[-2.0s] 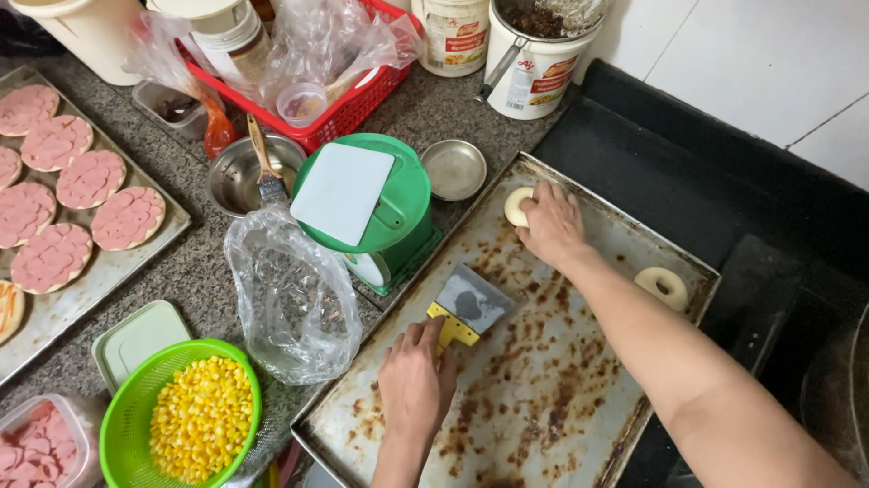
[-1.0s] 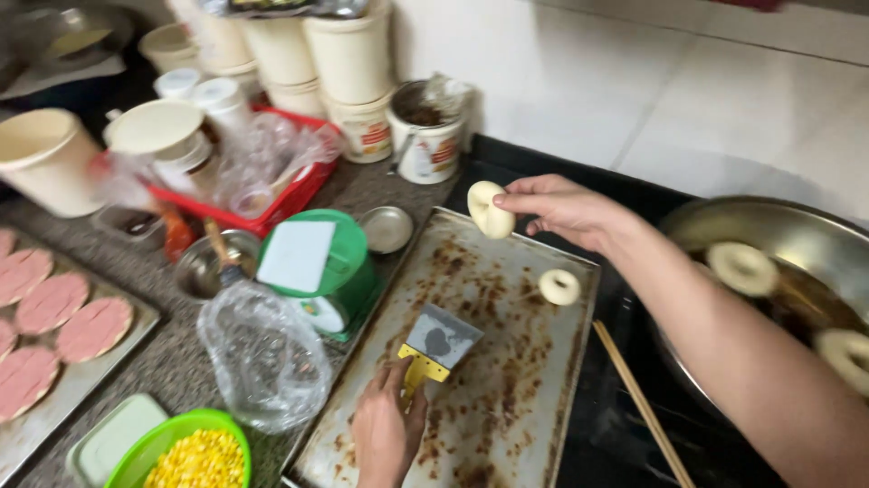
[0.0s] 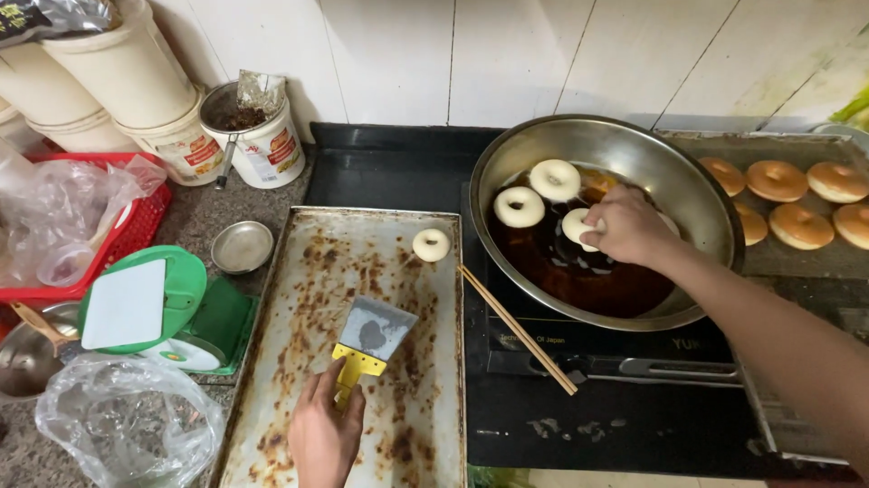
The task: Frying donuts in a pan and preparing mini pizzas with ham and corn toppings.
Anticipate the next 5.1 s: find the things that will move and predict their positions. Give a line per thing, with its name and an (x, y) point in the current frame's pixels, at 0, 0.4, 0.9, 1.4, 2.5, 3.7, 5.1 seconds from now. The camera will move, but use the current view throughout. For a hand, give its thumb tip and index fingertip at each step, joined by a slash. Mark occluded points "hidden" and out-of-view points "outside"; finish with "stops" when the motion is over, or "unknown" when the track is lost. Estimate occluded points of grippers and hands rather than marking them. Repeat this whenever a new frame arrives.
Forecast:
raw dough ring: (430, 244) (430, 244) (430, 244) (424, 250) (437, 241) (533, 203) (580, 279)
yellow-handled metal scraper: (367, 346) (368, 349) (362, 334) (329, 323) (316, 326) (354, 346) (379, 377)
left hand: (354, 395)/(338, 363) (355, 398)/(340, 368) (352, 379)/(338, 350) (324, 367)/(308, 336) (311, 366)/(294, 338) (343, 398)/(325, 362) (368, 434)/(348, 394)
right hand: (587, 240)/(588, 226) (583, 248)/(588, 236) (433, 200)/(437, 191) (400, 240)/(419, 240) (430, 252)/(450, 234) (544, 194)/(542, 186) (601, 225)/(609, 220)

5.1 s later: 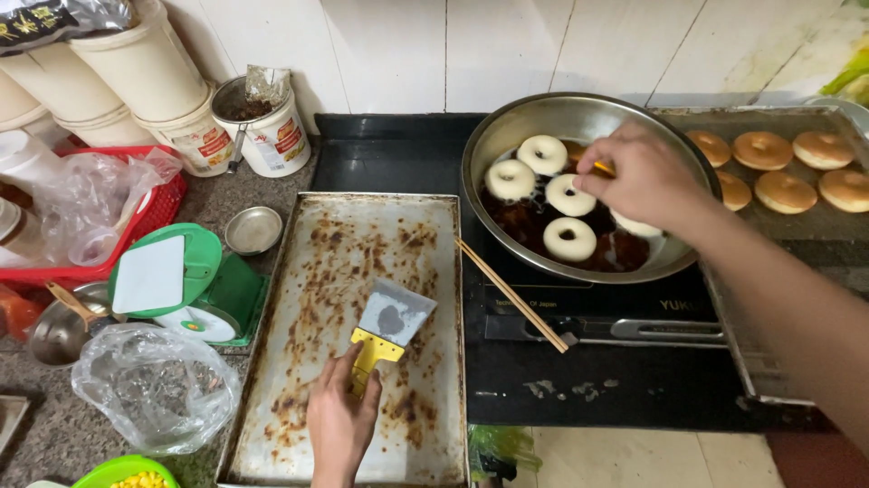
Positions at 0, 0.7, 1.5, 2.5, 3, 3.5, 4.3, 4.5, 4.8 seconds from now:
yellow-handled metal scraper: (384, 329) (577, 394) (594, 375) (585, 372) stops
wooden chopstick: (509, 297) (509, 297) (509, 297) (451, 254) (561, 160) (518, 177) (498, 139) stops
wooden chopstick: (515, 294) (515, 294) (515, 294) (550, 201) (568, 155) (616, 124) (612, 126) (603, 132) (603, 135)
left hand: (376, 378)/(357, 345) (546, 415)/(559, 389) (574, 379)/(564, 362) (529, 289)/(527, 268) (546, 207)/(547, 188) (535, 180)/(533, 171) (511, 138)/(504, 132) (511, 142)/(504, 138) (499, 137)/(495, 136)
right hand: (581, 178)/(589, 173) (710, 244)/(707, 244) (814, 264)/(784, 254) (663, 201)/(644, 195) (659, 135)/(648, 127) (671, 99)/(657, 102) (668, 101)/(652, 105) (659, 107)/(644, 107) (658, 108)/(642, 111)

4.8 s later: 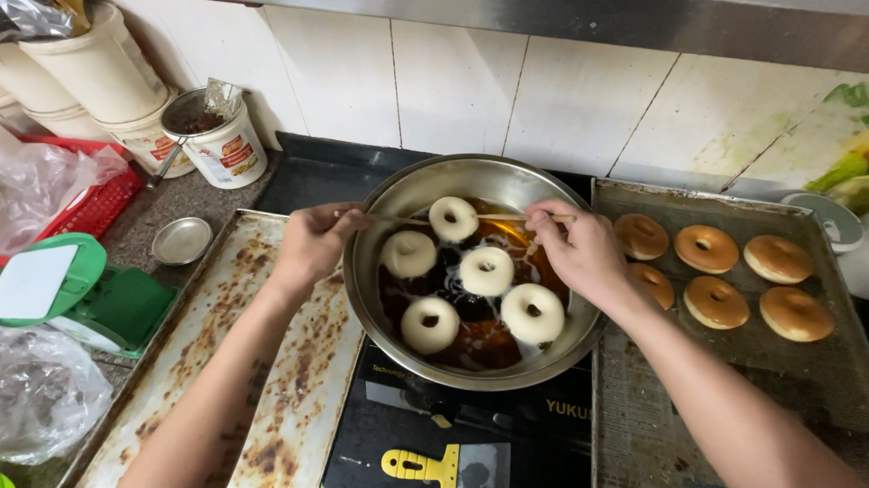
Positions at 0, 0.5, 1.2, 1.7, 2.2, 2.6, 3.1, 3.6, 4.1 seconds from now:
raw dough ring: (486, 270) (486, 270) (486, 270) (496, 262) (512, 254) (531, 254) stops
wooden chopstick: (380, 218) (390, 219) (396, 263) (415, 249) (453, 251) (438, 249) (441, 308) (445, 291) (454, 302)
wooden chopstick: (527, 217) (528, 223) (586, 258) (575, 260) (591, 262) (620, 276) (641, 320) (611, 312) (649, 308)
left hand: (363, 217)/(368, 212) (372, 221)/(381, 212) (382, 267)/(391, 259) (389, 254)/(398, 244) (422, 255)/(436, 243) (405, 250)/(413, 250) (416, 313)/(424, 303) (406, 297)/(420, 282) (411, 306)/(429, 291)
right hand: (538, 215)/(525, 214) (542, 212)/(532, 219) (609, 257)/(594, 252) (594, 256)/(575, 263) (617, 256)/(598, 262) (662, 279)/(641, 271) (676, 328)/(658, 320) (644, 310)/(624, 311) (690, 311)/(665, 301)

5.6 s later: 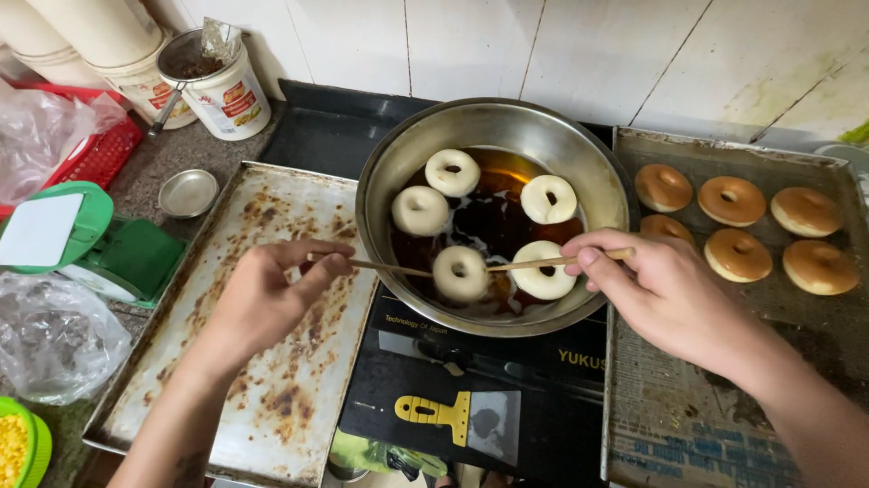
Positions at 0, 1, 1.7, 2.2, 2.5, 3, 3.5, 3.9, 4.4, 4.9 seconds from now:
raw dough ring: (420, 210) (420, 210) (420, 210) (436, 223) (435, 223) (421, 237) stops
wooden chopstick: (373, 266) (362, 218) (342, 231) (355, 230) (358, 222) (353, 217) (418, 246) (483, 276) (588, 323) outside
wooden chopstick: (559, 260) (579, 228) (528, 211) (518, 219) (511, 215) (529, 209) (632, 221) (641, 238) (852, 425) outside
left hand: (341, 270)/(354, 258) (324, 234)/(328, 214) (316, 242)/(319, 228) (321, 239)/(334, 225) (317, 233)/(329, 217) (310, 231)/(324, 217) (384, 222)/(398, 205) (414, 244)/(426, 225) (537, 394)/(549, 357) outside
right hand: (587, 264)/(567, 254) (612, 228)/(587, 218) (548, 218)/(529, 212) (534, 220)/(517, 222) (535, 211)/(516, 215) (563, 204)/(539, 203) (609, 213)/(597, 192) (615, 243)/(596, 221) (711, 401)/(686, 352) outside

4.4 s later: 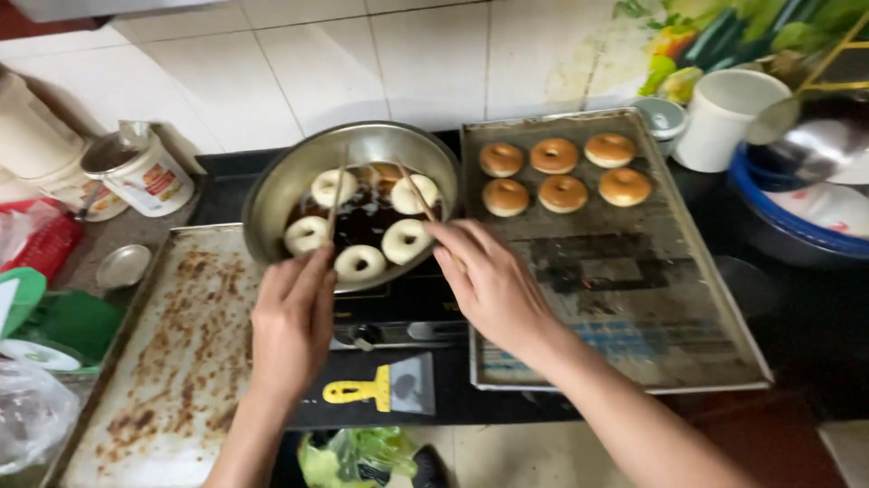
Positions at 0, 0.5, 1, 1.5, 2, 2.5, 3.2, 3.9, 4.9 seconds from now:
wooden chopstick: (335, 210) (537, 341) (544, 413) (544, 413) hidden hidden hidden hidden hidden
wooden chopstick: (422, 202) (565, 338) (554, 411) (554, 411) hidden hidden hidden hidden hidden
left hand: (332, 274)/(332, 246) (531, 428)/(533, 394) (484, 464)/(487, 416) outside outside outside outside outside outside
right hand: (440, 249)/(422, 224) (555, 409)/(549, 368) (567, 427)/(563, 367) (417, 478)/(426, 437) outside outside/(24, 476) outside outside outside

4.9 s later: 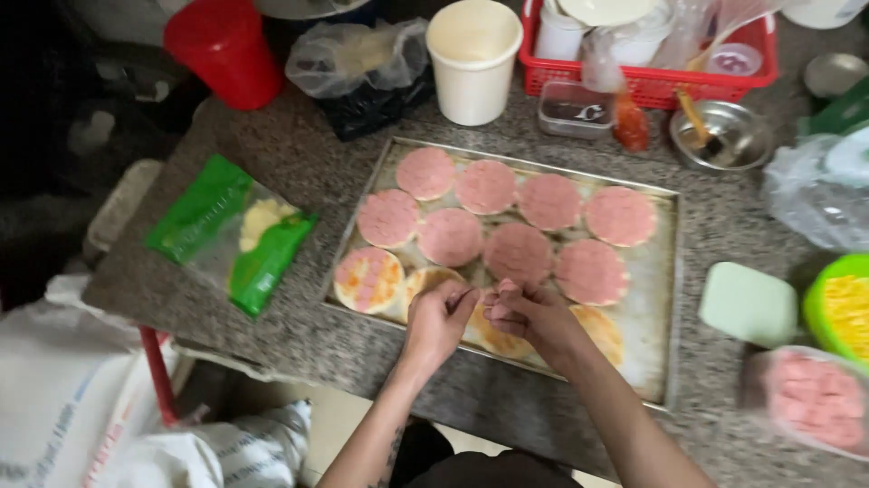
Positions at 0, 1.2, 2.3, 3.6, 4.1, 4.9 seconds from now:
handful of pink ham slices: (502, 300) (369, 284) (383, 286) (367, 293) (387, 284) (381, 279)
left hand: (477, 299)/(474, 297) (347, 282)/(341, 280) (336, 280)/(329, 288) (341, 275)/(345, 273) (328, 282)/(329, 286) (335, 276)/(327, 290)
right hand: (503, 292)/(499, 292) (368, 270)/(369, 269) (388, 268)/(385, 272) (366, 276)/(361, 283) (392, 262)/(390, 271) (388, 257)/(385, 265)

